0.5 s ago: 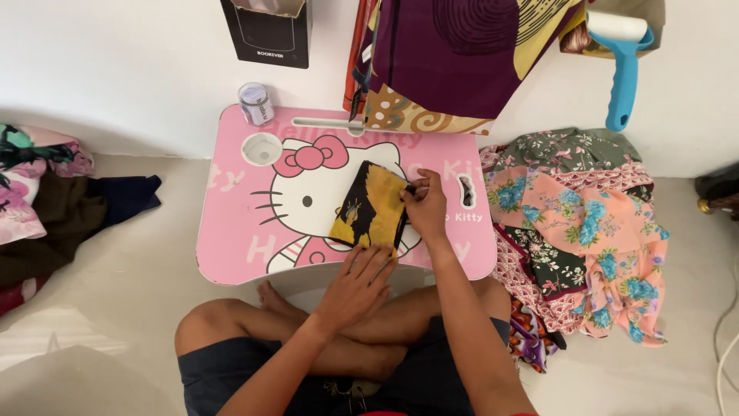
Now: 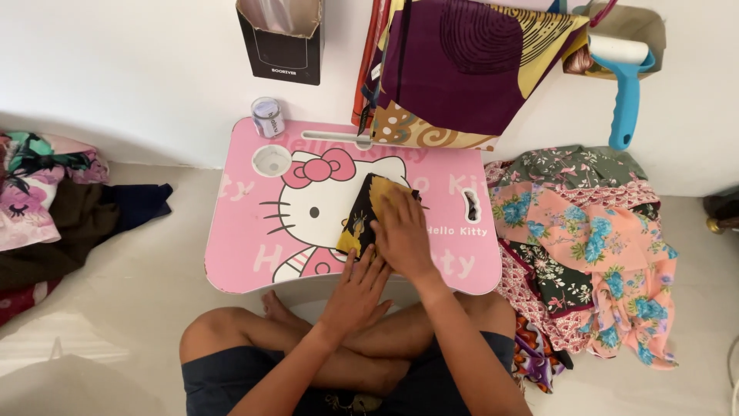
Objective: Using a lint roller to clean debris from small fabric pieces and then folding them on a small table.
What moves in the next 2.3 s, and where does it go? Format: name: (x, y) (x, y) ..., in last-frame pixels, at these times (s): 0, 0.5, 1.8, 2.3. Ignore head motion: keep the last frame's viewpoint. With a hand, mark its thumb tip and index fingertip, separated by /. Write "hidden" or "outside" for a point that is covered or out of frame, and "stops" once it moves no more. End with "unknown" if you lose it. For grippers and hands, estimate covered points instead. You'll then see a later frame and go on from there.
yellow and black folded cloth: (378, 217) (385, 227) (377, 231) (380, 233)
left hand: (393, 299)/(394, 258) (381, 285)/(369, 246) (397, 237)/(373, 201) (394, 236)/(378, 200)
right hand: (372, 221)/(380, 198) (386, 235)/(402, 204) (401, 249)/(417, 228) (416, 256)/(420, 237)

